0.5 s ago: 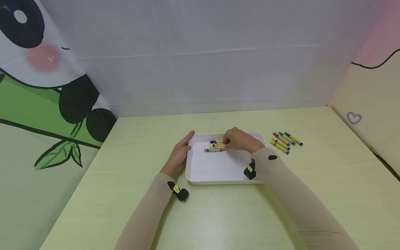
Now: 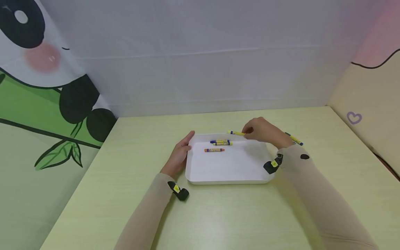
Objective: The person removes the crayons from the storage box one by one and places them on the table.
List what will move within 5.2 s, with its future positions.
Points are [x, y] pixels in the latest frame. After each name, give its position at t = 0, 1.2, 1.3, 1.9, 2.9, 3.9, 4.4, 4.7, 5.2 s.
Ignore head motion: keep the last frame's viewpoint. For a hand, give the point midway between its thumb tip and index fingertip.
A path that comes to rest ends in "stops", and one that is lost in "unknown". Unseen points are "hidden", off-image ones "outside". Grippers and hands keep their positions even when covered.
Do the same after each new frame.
yellow crayon: [238, 133] [275, 147] stops
yellow crayon: [224, 144] [224, 144] [224, 144] [224, 144] [224, 144] [223, 142] [228, 137] [237, 130] [267, 122]
right hand: [237, 136] [275, 151] [275, 152] [271, 143] [230, 132] [223, 145] [227, 140] [236, 134] [265, 126]

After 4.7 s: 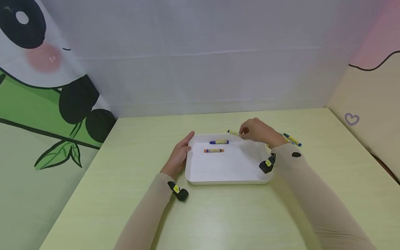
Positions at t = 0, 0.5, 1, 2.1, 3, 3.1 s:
yellow crayon: [236, 133] [266, 126] [289, 131] [298, 140] stops
right hand: [235, 137] [264, 130] [287, 135] [294, 140] [242, 129] [236, 130]

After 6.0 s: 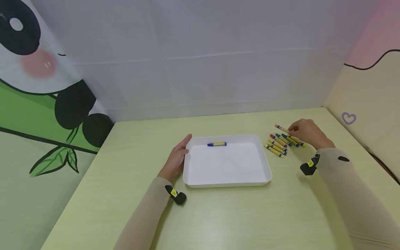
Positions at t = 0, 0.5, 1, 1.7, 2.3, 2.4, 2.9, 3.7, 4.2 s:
orange crayon: [283, 129] [296, 135] [299, 139] stops
right hand: [281, 133] [294, 138] [297, 141] [276, 128] [229, 132] [224, 134] [214, 142] [215, 150] [218, 145]

